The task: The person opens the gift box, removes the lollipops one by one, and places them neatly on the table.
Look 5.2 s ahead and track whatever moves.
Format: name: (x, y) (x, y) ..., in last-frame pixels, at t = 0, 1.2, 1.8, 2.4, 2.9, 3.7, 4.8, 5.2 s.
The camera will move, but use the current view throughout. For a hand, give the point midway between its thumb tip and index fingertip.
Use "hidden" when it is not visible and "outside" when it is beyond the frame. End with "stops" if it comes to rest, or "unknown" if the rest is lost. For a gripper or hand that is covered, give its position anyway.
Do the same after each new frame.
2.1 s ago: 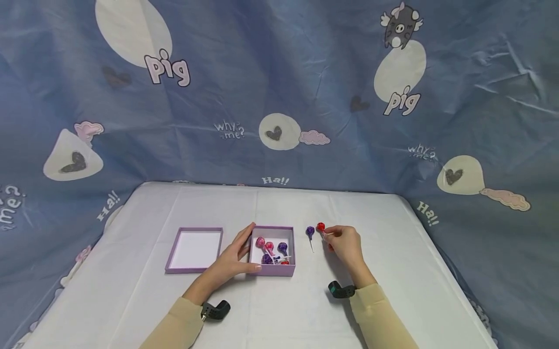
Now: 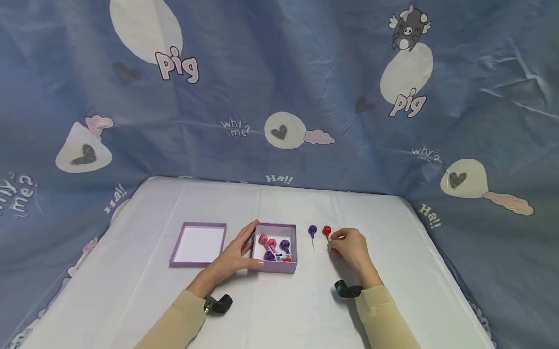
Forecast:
right hand: (325, 240) (303, 225) (279, 229) (265, 240) (262, 245) (260, 248) (258, 244) (260, 239)

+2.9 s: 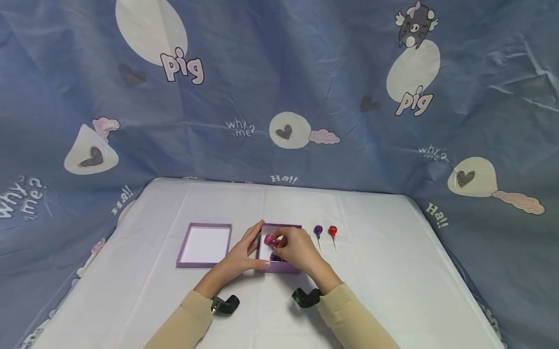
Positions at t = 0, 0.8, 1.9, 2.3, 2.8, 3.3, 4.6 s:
pink lollipop: (269, 239) (269, 240) (266, 239) (267, 233) (269, 228) (274, 225) (303, 216)
right hand: (268, 246) (266, 248) (264, 244) (266, 239) (267, 237) (272, 234) (302, 224)

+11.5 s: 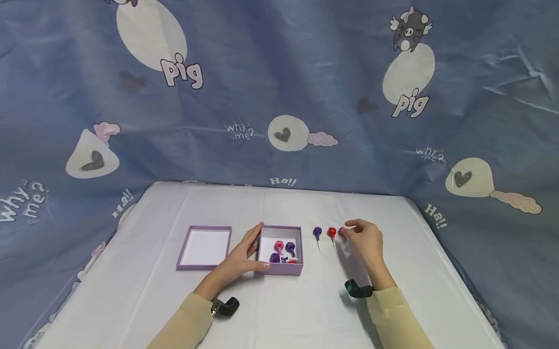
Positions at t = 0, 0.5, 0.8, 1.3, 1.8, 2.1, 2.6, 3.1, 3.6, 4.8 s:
purple lollipop: (275, 258) (275, 258) (275, 258) (275, 258) (275, 258) (275, 258) (275, 258) (275, 258) (274, 258) (271, 237)
right hand: (339, 226) (325, 217) (317, 218) (304, 223) (291, 229) (282, 233) (268, 243) (266, 252) (267, 254) (264, 235)

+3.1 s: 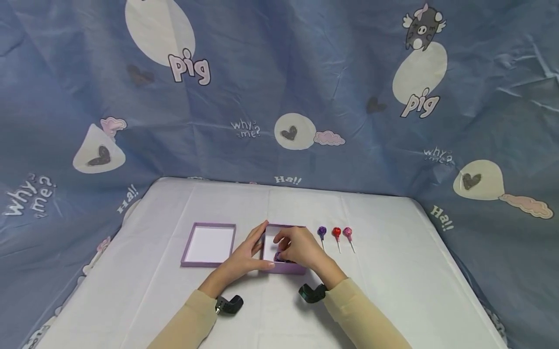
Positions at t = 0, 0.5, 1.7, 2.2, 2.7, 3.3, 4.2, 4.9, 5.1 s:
purple lollipop: (279, 257) (278, 257) (276, 235) (286, 225) (299, 223) (316, 220) (335, 217) (349, 222) (351, 224)
right hand: (270, 250) (272, 253) (269, 234) (278, 223) (292, 222) (308, 218) (327, 215) (341, 220) (343, 222)

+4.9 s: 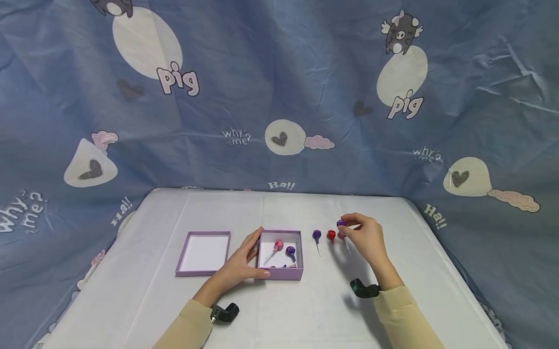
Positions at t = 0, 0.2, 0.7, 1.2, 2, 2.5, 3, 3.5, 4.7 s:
purple lollipop: (341, 224) (344, 226) (351, 228) (355, 230) (353, 234) stops
right hand: (334, 222) (337, 224) (344, 227) (348, 228) (346, 233) (348, 234) (350, 233) (355, 225) (313, 222)

